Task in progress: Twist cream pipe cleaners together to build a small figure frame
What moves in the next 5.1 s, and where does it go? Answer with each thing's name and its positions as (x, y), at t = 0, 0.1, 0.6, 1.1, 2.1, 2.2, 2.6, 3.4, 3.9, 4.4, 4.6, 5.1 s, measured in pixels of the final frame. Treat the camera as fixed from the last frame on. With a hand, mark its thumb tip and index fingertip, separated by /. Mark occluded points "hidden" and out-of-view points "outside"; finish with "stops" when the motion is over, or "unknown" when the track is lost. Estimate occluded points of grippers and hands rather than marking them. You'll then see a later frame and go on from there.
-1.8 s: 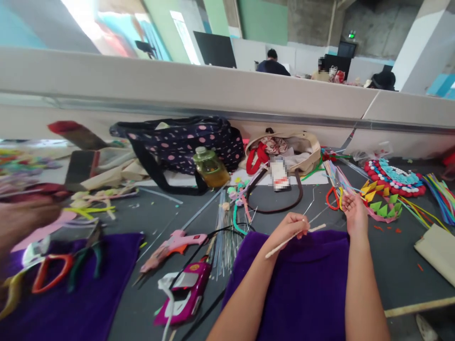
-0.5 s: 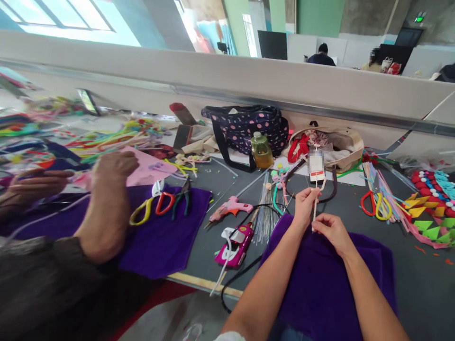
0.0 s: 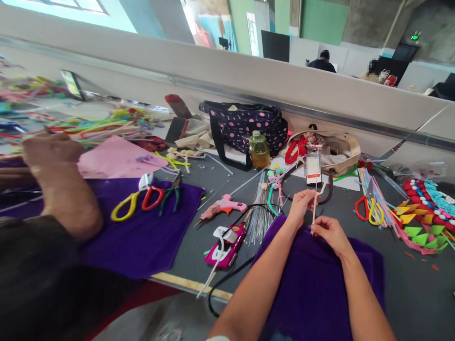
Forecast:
pink pipe cleaner: hidden hidden hidden hidden hidden hidden (378, 195) (382, 206) (384, 209) (395, 224) (396, 206) (376, 193)
left hand: (316, 190)/(320, 198) (316, 190)/(320, 198) (317, 191)/(319, 197) (321, 195)/(323, 201) stops
right hand: (311, 227)/(313, 230) (311, 227)/(313, 230) (344, 207)/(340, 212) (378, 213)/(376, 216) (396, 221)/(399, 223) (399, 221)/(400, 223) (394, 219)/(392, 221) (387, 226)/(388, 231) (391, 236)/(390, 231) (396, 259)/(392, 255) (388, 233)/(387, 232) (381, 215)/(378, 215)

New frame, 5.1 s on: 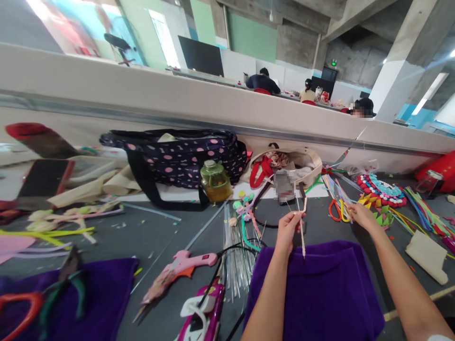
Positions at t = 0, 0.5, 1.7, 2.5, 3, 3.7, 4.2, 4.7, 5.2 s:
cream pipe cleaner and wire frame: (302, 227) (301, 226) (303, 227) (303, 227) (304, 226) (299, 220) (292, 219) (295, 221) (301, 219)
cream pipe cleaner: hidden hidden (344, 199) (357, 208) (386, 211) (353, 267) (335, 209) (322, 210) (317, 208)
left hand: (302, 212)/(305, 215) (301, 212)/(304, 215) (303, 212)/(306, 215) (304, 212)/(306, 216) (305, 212)/(308, 215) (298, 209)/(301, 212) (289, 207)/(292, 210) (293, 207)/(296, 210) (300, 209)/(304, 210)
right hand: (351, 211)/(348, 212) (356, 212)/(357, 216) (358, 218)/(358, 219) (379, 221)/(379, 225) (438, 234)/(434, 235) (327, 217)/(327, 213) (312, 229)/(311, 227) (306, 238)/(306, 240) (307, 239)/(307, 237)

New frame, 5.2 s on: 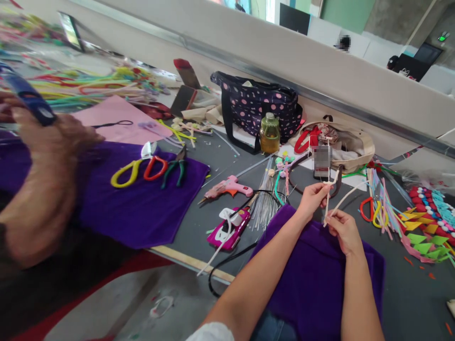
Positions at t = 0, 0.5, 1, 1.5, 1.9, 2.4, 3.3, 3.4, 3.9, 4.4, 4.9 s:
cream pipe cleaner and wire frame: (328, 197) (354, 192) (357, 192) (359, 193) (361, 192) (363, 193) (360, 191) (361, 192) (365, 194) stops
cream pipe cleaner: (348, 194) (375, 200) (374, 198) (379, 202) (385, 203) (393, 208) (410, 205) (409, 210) (410, 216) (410, 214) (411, 209)
left hand: (331, 186)/(334, 190) (345, 218)/(347, 207) (341, 217)/(346, 209) (344, 215)/(346, 207) (345, 215)/(347, 209) (347, 212)/(344, 207) (341, 213)/(347, 210) (342, 213)/(347, 210) (341, 213)/(348, 207) (344, 216)/(347, 208) (347, 213)/(346, 208)
right hand: (327, 217)/(327, 217) (344, 209)/(345, 210) (343, 210)/(345, 209) (347, 209)/(348, 208) (348, 209)/(349, 208) (350, 208)/(352, 208) (346, 208)/(347, 209) (347, 208)/(348, 209) (349, 208)/(350, 209) stops

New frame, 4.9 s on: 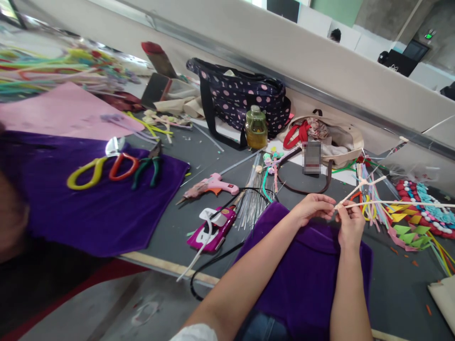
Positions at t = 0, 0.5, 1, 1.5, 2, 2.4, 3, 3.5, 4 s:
cream pipe cleaner and wire frame: (355, 189) (338, 187) (339, 187) (336, 186) (329, 186) (326, 186) (319, 185) stops
cream pipe cleaner: (397, 203) (375, 193) (371, 195) (384, 195) (371, 198) (388, 212) (390, 216) (382, 204) (361, 198)
right hand: (339, 204)/(342, 204) (329, 208)/(330, 206) (331, 208)/(332, 206) (333, 206)/(333, 204) (340, 205)/(341, 207) (339, 208)/(340, 209) (337, 207)/(336, 208) stops

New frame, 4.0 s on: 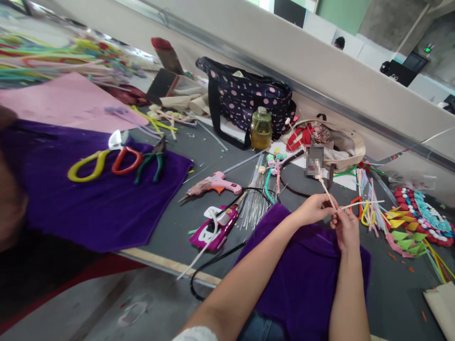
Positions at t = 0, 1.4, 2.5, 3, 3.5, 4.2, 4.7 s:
cream pipe cleaner: (363, 203) (373, 194) (387, 214) (392, 214) (393, 215) (385, 208) (376, 202)
left hand: (336, 211)/(337, 211) (337, 202)/(331, 205) (338, 205)/(332, 209) (335, 206)/(331, 209) (330, 206)/(330, 208) (331, 209)/(333, 209) (335, 210)/(333, 209)

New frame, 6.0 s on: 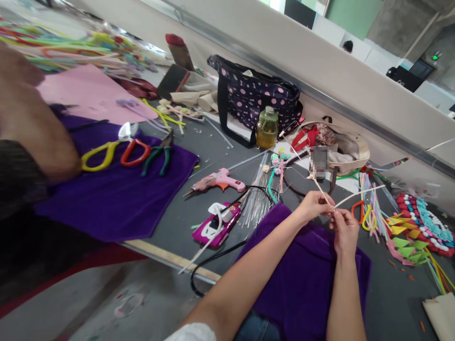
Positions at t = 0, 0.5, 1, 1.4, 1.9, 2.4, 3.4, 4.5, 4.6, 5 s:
cream pipe cleaner: (358, 193) (360, 192) (352, 187) (340, 180) (348, 185) (380, 191) (373, 185) (350, 171) (359, 170) (351, 173)

